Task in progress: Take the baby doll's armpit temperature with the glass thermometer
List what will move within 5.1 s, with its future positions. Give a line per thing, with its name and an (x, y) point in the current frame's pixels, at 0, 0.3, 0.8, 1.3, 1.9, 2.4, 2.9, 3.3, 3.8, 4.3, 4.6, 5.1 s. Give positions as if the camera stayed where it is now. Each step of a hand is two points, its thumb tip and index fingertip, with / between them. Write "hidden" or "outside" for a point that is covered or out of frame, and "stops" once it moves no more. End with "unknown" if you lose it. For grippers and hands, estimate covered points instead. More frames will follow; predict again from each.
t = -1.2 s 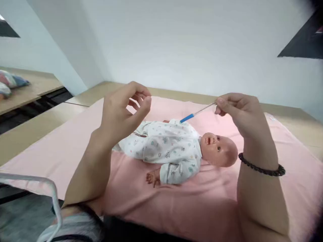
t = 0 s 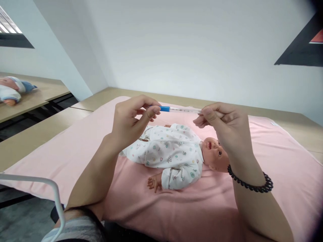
glass thermometer with blue end: (180, 110) (180, 110) (214, 104) (209, 134) (203, 135) stops
left hand: (161, 109)/(161, 111) (162, 110)/(162, 110) (168, 118)/(167, 112) (193, 149)/(197, 141) (194, 146)/(194, 144) (193, 147)/(192, 146) (191, 145)/(191, 145) (191, 143)/(191, 144) (192, 143)/(190, 145) (187, 144)/(187, 145) (179, 144)/(180, 144) (179, 144)/(182, 146)
right hand: (205, 108)/(200, 114) (203, 110)/(199, 114) (237, 105)/(242, 99) (216, 135)/(217, 134) (199, 144)/(198, 147) (198, 143)/(196, 147) (198, 145)/(196, 146) (197, 143)/(197, 145) (197, 144)/(197, 145) (200, 143)/(202, 145) (199, 143)/(197, 143) (186, 149)/(180, 146)

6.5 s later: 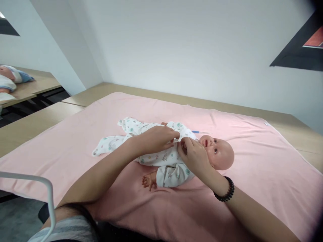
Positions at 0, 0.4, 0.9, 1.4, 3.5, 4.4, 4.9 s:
left hand: (172, 143)/(173, 144) (160, 140)/(160, 142) (159, 140)/(159, 142) (157, 142)/(158, 143) (145, 151)/(149, 143) (153, 130)/(155, 128) (150, 118)/(154, 121)
right hand: (181, 143)/(182, 148) (176, 146)/(170, 143) (165, 145)/(162, 145) (172, 142)/(172, 137) (196, 148)/(191, 153) (209, 134)/(206, 131) (213, 132)/(213, 132)

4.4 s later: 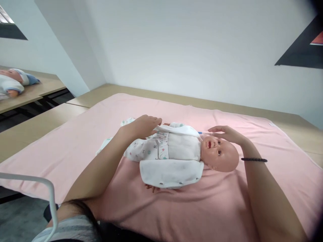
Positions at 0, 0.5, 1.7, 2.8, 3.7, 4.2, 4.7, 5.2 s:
glass thermometer with blue end: (205, 133) (207, 131) (179, 132) hidden hidden hidden hidden hidden
left hand: (156, 131)/(158, 128) (153, 118)/(157, 121) (164, 125)/(172, 122) (169, 121)/(172, 121) (168, 118)/(173, 123) (165, 111)/(170, 126) (167, 113)/(170, 126) (168, 115)/(171, 126)
right hand: (213, 135)/(209, 132) (216, 133)/(217, 133) (204, 132)/(208, 131) (200, 134)/(195, 135) unknown

